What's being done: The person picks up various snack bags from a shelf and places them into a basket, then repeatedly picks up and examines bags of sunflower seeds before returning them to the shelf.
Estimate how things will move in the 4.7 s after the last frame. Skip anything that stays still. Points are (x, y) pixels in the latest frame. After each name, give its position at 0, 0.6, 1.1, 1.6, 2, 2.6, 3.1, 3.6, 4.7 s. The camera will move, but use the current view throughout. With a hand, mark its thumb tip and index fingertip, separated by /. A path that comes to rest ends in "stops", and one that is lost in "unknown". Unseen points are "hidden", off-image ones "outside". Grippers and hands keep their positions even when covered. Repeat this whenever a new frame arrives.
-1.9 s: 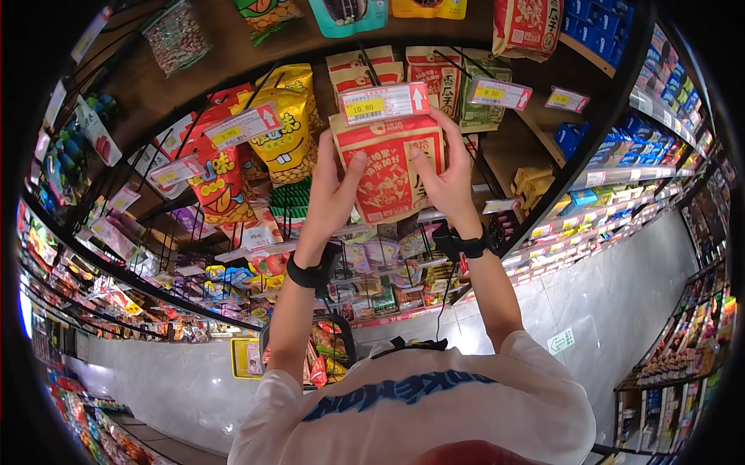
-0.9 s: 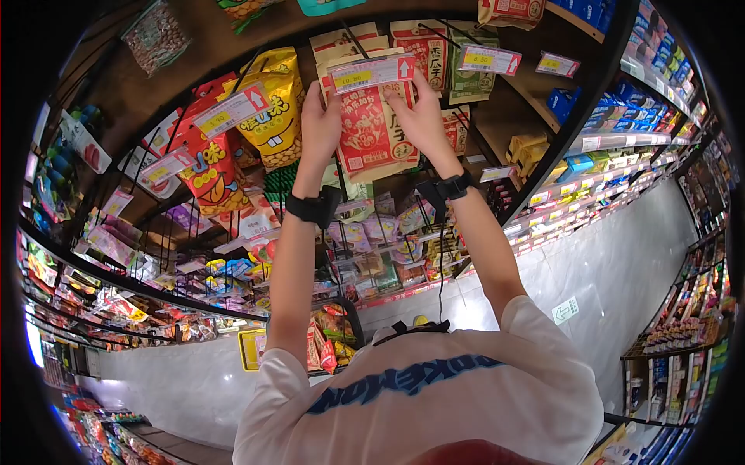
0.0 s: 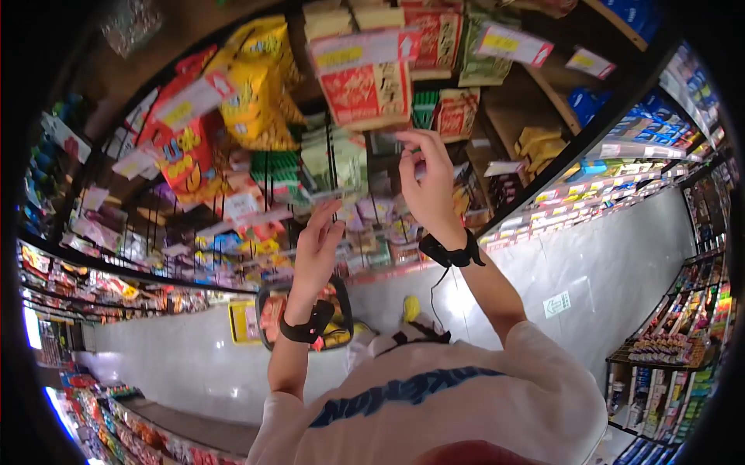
red and tan sunflower seed bag: hidden (274, 324) (285, 325) (272, 314) (270, 315) (374, 138) (372, 124) (370, 124) (365, 85)
left hand: (339, 224)/(336, 202) (292, 328)/(296, 325) (283, 333)/(274, 331) (274, 324)/(272, 320) (265, 327)/(267, 330) (329, 119)/(322, 106) (325, 98)/(319, 64) (321, 118)/(317, 82) (329, 62)/(317, 28)
right hand: (407, 155)/(403, 136) (301, 319)/(300, 320) (310, 328)/(311, 329) (289, 320)/(293, 319) (271, 322)/(267, 300) (398, 120)/(419, 74) (402, 94)/(440, 43) (403, 115)/(401, 69) (382, 57)/(379, 24)

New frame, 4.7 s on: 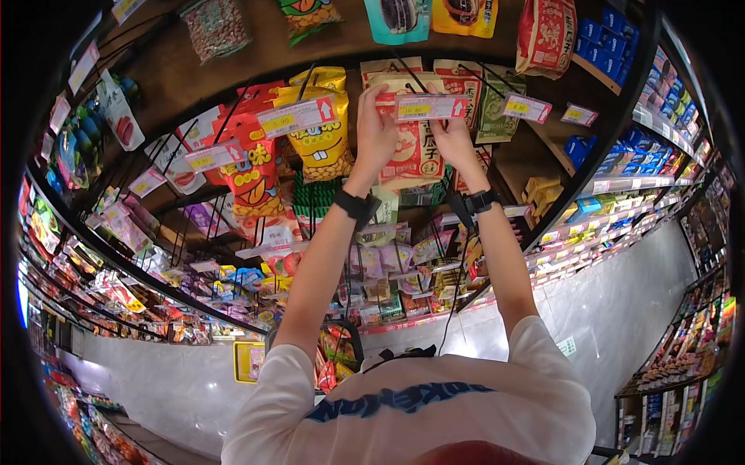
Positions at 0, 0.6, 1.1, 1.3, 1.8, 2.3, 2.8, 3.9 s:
red and tan sunflower seed bag: hidden (302, 366) (302, 366) (303, 363) (292, 344) (371, 276) (420, 171) (418, 149)
left hand: (389, 114)/(385, 84) (345, 339)/(351, 324) (308, 378)/(304, 371) (313, 373)/(297, 366) (303, 362)/(290, 353) (349, 286)/(353, 277) (403, 179)/(400, 167) (396, 121)/(389, 96)
right hand: (431, 115)/(430, 88) (394, 256)/(384, 246) (320, 356)/(318, 357) (319, 357)/(319, 357) (296, 345)/(297, 342) (379, 257)/(398, 233) (440, 140)/(451, 114) (431, 113)/(448, 83)

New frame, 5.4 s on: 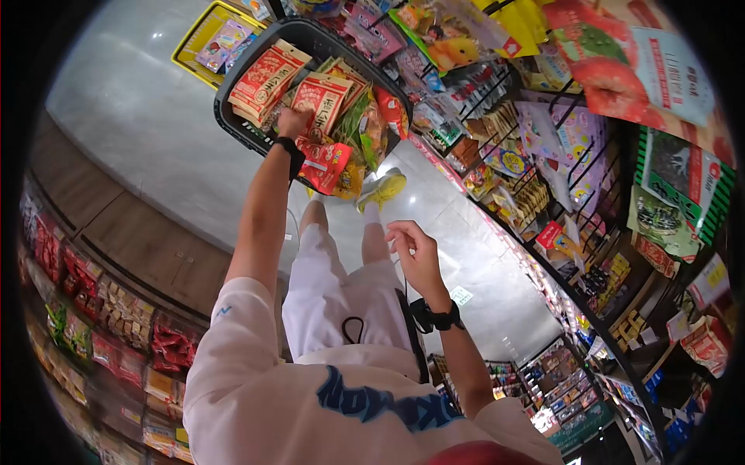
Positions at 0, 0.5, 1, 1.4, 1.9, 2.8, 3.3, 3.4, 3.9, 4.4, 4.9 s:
red and tan sunflower seed bag: (317, 105) (292, 64) (628, 392) (675, 373) (700, 364) (704, 335) (703, 343) (702, 362) stops
red cartoon-face snack bag: (322, 164) (322, 164) (322, 164) (322, 164) (322, 164) (322, 164) (322, 164) (322, 164) (322, 164) (305, 136) (308, 176)
left hand: (312, 111)/(297, 115) (293, 89)/(281, 78) (617, 446)/(645, 411) unknown
right hand: (397, 234)/(390, 227) (441, 229)/(441, 206) (639, 436)/(669, 410) (673, 416)/(685, 414) unknown

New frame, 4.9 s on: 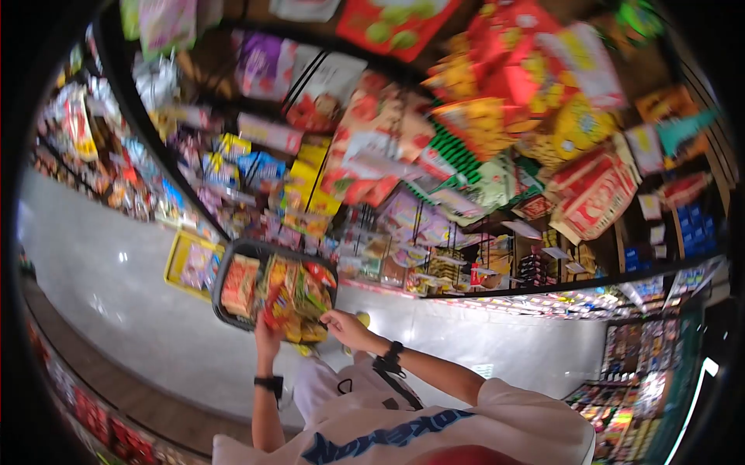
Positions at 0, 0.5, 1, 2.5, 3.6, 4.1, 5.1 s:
red cartoon-face snack bag: (283, 317) (472, 252) (545, 141) (520, 105) (516, 103) (510, 95) (509, 116)
left hand: (280, 325)/(271, 307) (469, 308)/(465, 238) (556, 141)/(556, 103) (533, 49)/(535, 33) (555, 52)/(570, 37) (559, 39)/(566, 21) (320, 159)/(327, 131)
right hand: (329, 326)/(325, 319) (502, 272)/(516, 238) (586, 183)/(614, 156) (567, 134)/(606, 98) (598, 98)/(601, 81) (590, 90)/(601, 88) (506, 222)/(521, 209)

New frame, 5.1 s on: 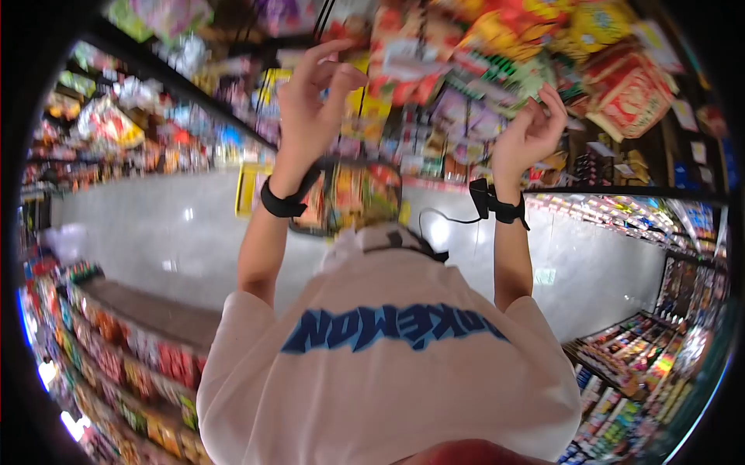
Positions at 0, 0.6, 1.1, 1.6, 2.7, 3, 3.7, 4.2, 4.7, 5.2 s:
red cartoon-face snack bag: (384, 176) (380, 175) (347, 171) (443, 139) (553, 10) (557, 13) (536, 12) (536, 13) outside (536, 5)
left hand: (349, 68)/(349, 48) (328, 225)/(330, 227) (327, 180)/(325, 182) (440, 105)/(446, 101) outside outside outside outside outside outside
right hand: (528, 104)/(539, 92) (388, 181)/(392, 172) (369, 187)/(364, 180) (485, 199)/(501, 161) outside outside outside outside outside (570, 22)/(589, 15)

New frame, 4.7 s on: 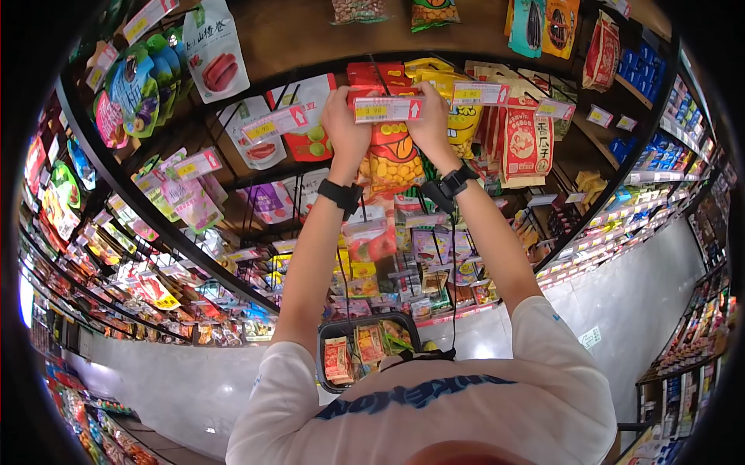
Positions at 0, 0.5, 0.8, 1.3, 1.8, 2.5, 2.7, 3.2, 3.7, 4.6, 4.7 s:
yellow and green clear snack bag: hidden hidden hidden hidden hidden (380, 334) (387, 337) (363, 336) (357, 329) (372, 321) (369, 313)
left hand: (368, 105)/(358, 95) (363, 109)/(348, 102) (348, 135)/(338, 118) (365, 152)/(352, 123) (335, 214)/(337, 207) (337, 396)/(338, 394) (351, 407)/(351, 405) (324, 352)/(338, 354) (316, 299)/(345, 299) (354, 312)/(355, 312) (352, 307)/(351, 306)
right hand: (406, 104)/(415, 90) (415, 143)/(427, 124) (396, 172)/(428, 136) (385, 161)/(403, 132) (399, 199)/(422, 165) (395, 341)/(393, 342) (395, 350)/(395, 342) (378, 330)/(377, 324) (373, 362)/(352, 357) (377, 301)/(380, 297) (373, 299)/(377, 297)

